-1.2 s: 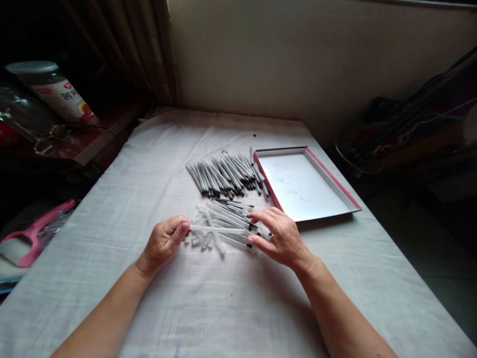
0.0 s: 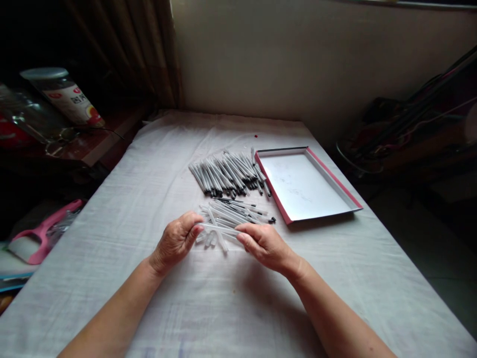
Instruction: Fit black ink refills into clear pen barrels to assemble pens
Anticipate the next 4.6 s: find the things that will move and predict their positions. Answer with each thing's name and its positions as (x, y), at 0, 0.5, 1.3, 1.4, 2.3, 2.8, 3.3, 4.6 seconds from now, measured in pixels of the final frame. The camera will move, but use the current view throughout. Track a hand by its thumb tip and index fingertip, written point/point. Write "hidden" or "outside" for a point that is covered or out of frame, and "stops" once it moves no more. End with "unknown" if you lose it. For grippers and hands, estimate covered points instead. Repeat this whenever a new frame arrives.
clear pen barrel: (220, 229) (236, 211) hidden hidden hidden hidden hidden hidden
clear pen barrel: (196, 179) (196, 179) (196, 179) (196, 179) (201, 181) (229, 234) (231, 235) (229, 228)
left hand: (202, 226)/(202, 229) (178, 207)/(174, 228) (193, 208)/(196, 207) (193, 201)/(196, 199) (203, 193)/(211, 194) (213, 232)/(222, 229) (218, 235)/(224, 232) (213, 234)/(212, 226)
right hand: (239, 234)/(237, 240) (251, 223)/(249, 222) (245, 223)/(244, 218) (247, 222)/(245, 219) (249, 227)/(244, 222) (239, 237)/(235, 233) (238, 237)/(235, 235) (258, 227)/(253, 223)

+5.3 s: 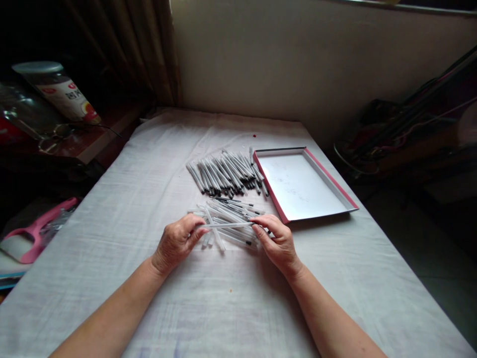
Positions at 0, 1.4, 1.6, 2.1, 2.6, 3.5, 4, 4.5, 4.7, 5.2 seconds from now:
clear pen barrel: (227, 225) (227, 223) (229, 227) (229, 228) (229, 231) (229, 237) (222, 233) stops
left hand: (206, 229)/(205, 226) (204, 229)/(207, 228) (205, 231)/(209, 229) (205, 230)/(208, 226) (177, 211)/(176, 208) (205, 235)/(200, 240) (191, 215)/(190, 210) (187, 213)/(188, 209) (186, 207)/(188, 203) (195, 186)/(200, 183)
right hand: (255, 225)/(249, 222) (259, 224)/(253, 218) (257, 227)/(250, 223) (258, 226)/(253, 227) (270, 216)/(266, 219) (253, 239)/(248, 241) (241, 229)/(240, 229) (237, 229)/(238, 232) (233, 232)/(237, 234) (242, 231)/(241, 238)

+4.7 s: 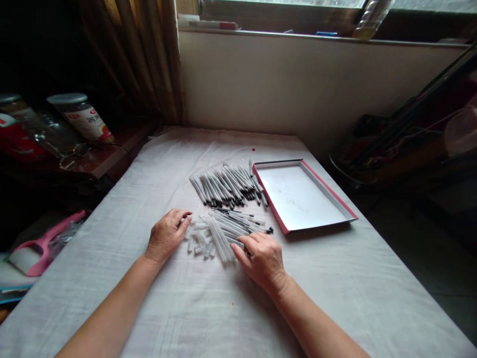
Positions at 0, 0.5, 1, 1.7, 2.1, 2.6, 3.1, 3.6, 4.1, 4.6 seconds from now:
clear pen barrel: (198, 191) (199, 191) (192, 199) (226, 247) (229, 238) (228, 239) (222, 237) (222, 236) (224, 237) (216, 226)
left hand: (190, 218)/(191, 215) (198, 198)/(202, 195) (194, 198)/(193, 199) (216, 250)/(220, 246) (210, 242)/(212, 238) (207, 245)/(211, 234) (204, 240)/(204, 232) (204, 239)/(202, 230) (204, 241)/(206, 235) (192, 232)/(191, 245)
right hand: (234, 243)/(238, 245) (243, 242)/(242, 248) (242, 245)/(241, 252) (240, 249)/(235, 247) (250, 239)/(244, 239) (252, 237)/(247, 233) (251, 237)/(247, 233) (251, 237)/(247, 235) (250, 237)/(246, 236) (242, 241)/(238, 238)

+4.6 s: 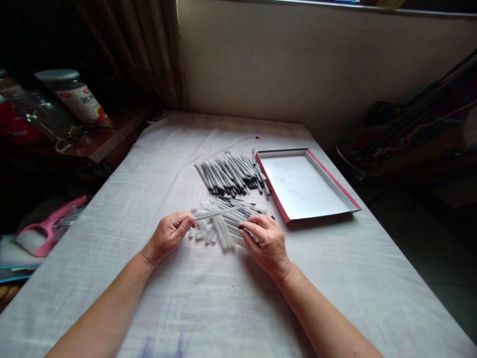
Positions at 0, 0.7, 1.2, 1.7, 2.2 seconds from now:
clear pen barrel: (218, 213) (221, 225) (185, 205) (222, 223) (226, 229)
left hand: (193, 218)/(192, 231) (199, 226)/(199, 233) (169, 209)/(166, 209) (200, 225)/(200, 221) (208, 233)/(206, 234)
right hand: (243, 228)/(240, 225) (248, 224)/(245, 225) (255, 222)/(254, 227) (243, 232)/(244, 235) (247, 226)/(246, 240)

